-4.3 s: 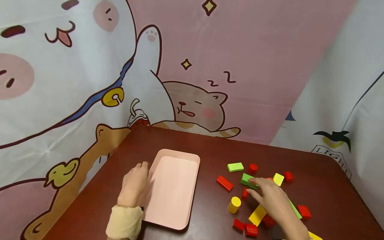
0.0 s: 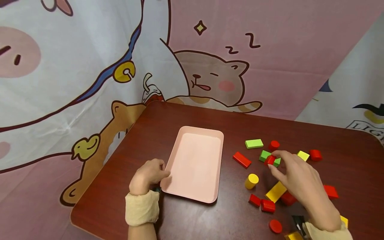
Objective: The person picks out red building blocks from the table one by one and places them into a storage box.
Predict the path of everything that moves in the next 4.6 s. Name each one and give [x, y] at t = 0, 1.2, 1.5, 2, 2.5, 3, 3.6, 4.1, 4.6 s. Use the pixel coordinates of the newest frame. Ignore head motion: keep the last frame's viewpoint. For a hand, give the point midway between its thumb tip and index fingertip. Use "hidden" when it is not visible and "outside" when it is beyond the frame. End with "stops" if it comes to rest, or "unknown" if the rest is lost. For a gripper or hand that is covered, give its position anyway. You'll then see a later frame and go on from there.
pink plastic tray: [195, 163] [200, 160] [202, 159] stops
small red rectangular block: [271, 160] [226, 174] [222, 176] [217, 179] stops
red cylinder block: [268, 206] [268, 206] [268, 206] [268, 206] [268, 206] [268, 206] [269, 206] [265, 204] [257, 190]
left hand: [165, 174] [177, 162] [177, 163] stops
right hand: [273, 163] [229, 176] [225, 178] [219, 182] [220, 183] [262, 183] [271, 208] [270, 210] [254, 193]

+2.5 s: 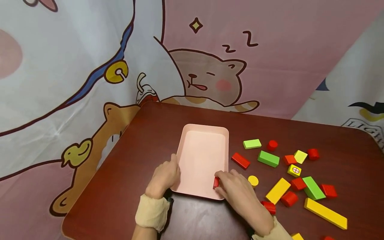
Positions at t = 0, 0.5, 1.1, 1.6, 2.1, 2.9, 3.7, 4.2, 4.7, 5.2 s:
red cylinder block: [270, 208] [270, 208] [269, 209] [265, 206] [257, 193] [208, 187] [202, 190] stops
right hand: [219, 186] [262, 186] [271, 210] [270, 212] [254, 197] [209, 193] [202, 196] [202, 196] [202, 196] [221, 193]

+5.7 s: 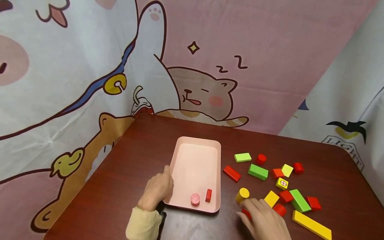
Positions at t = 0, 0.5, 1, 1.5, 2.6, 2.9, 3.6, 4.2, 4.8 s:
red wedge block: [246, 214] [245, 215] [244, 215] [242, 214] [216, 187] [210, 179] stops
right hand: [240, 215] [247, 224] [248, 225] [249, 226] [224, 196] [218, 187] [215, 186] [215, 185] [223, 179]

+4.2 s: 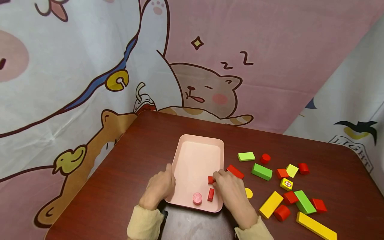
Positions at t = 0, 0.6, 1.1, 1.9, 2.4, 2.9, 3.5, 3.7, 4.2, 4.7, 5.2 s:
long flat red block: [235, 172] [235, 172] [235, 172] [235, 172] [235, 173] [238, 171] [227, 169] [217, 169] [203, 178] [195, 183] [195, 185]
right hand: [218, 185] [226, 180] [247, 173] [242, 180] [242, 180] [246, 177] [235, 176] [226, 177] [211, 185] [203, 189] [204, 191]

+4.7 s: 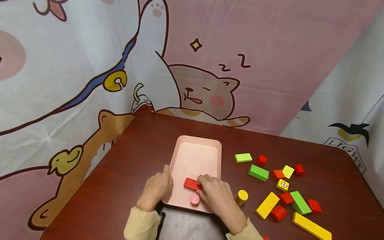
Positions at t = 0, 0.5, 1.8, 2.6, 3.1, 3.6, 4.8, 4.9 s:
red disc block: hidden [266, 239] hidden hidden outside [260, 238] [225, 191] [222, 188]
right hand: [201, 190] [202, 192] [232, 204] unknown

